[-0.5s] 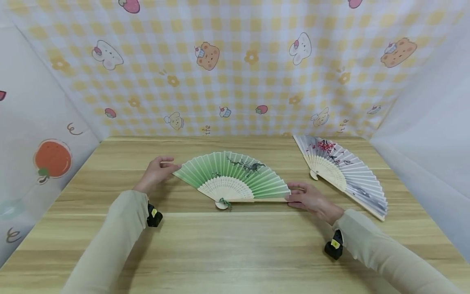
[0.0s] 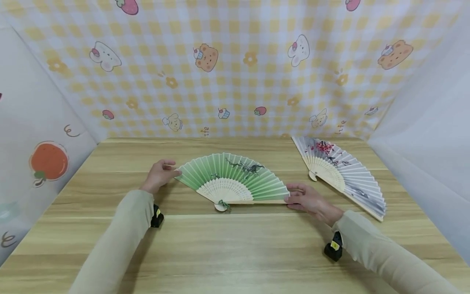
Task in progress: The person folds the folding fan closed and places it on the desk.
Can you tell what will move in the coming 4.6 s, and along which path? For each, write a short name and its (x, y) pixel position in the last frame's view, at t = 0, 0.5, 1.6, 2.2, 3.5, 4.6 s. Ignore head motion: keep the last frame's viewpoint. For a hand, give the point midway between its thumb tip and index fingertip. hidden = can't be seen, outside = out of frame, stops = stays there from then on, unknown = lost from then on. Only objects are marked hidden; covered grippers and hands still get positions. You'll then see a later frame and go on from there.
green folding fan: (230, 178) (230, 178) (230, 182) (230, 182) (232, 178) (237, 170)
right hand: (285, 193) (284, 193) (285, 196) (286, 196) (292, 191) (300, 181)

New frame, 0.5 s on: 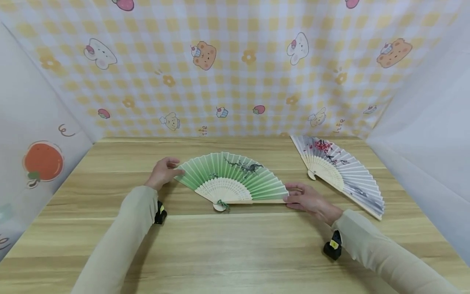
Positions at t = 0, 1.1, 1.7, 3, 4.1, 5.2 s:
green folding fan: (229, 178) (229, 181) (229, 182) (231, 178) (236, 169) (238, 162)
left hand: (177, 167) (176, 170) (177, 172) (173, 176) (175, 173) (170, 171)
right hand: (283, 193) (284, 195) (286, 195) (292, 191) (300, 181) (305, 171)

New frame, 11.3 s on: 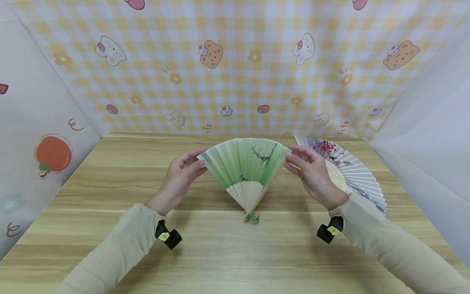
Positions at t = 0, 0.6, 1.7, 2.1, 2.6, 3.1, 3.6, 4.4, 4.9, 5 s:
left hand: (201, 157) (206, 155) (217, 148) (220, 147) (225, 146) (227, 147) (230, 146) (237, 147) stops
right hand: (287, 151) (281, 148) (273, 146) (270, 146) (267, 147) (266, 147) (265, 149) (261, 148) stops

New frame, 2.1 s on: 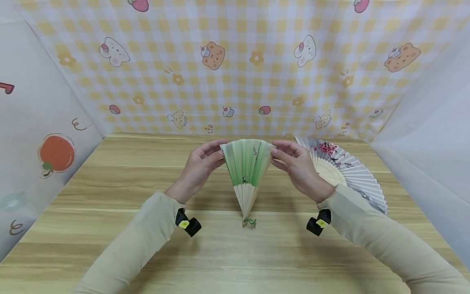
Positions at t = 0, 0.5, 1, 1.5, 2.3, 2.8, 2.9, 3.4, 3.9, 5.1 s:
left hand: (221, 148) (226, 147) (229, 147) (232, 147) (238, 148) (240, 148) (240, 149) (241, 150) (244, 149) (237, 149)
right hand: (271, 147) (268, 147) (267, 148) (266, 149) (262, 149) (260, 149) (260, 148) (259, 149) (258, 151) (244, 151)

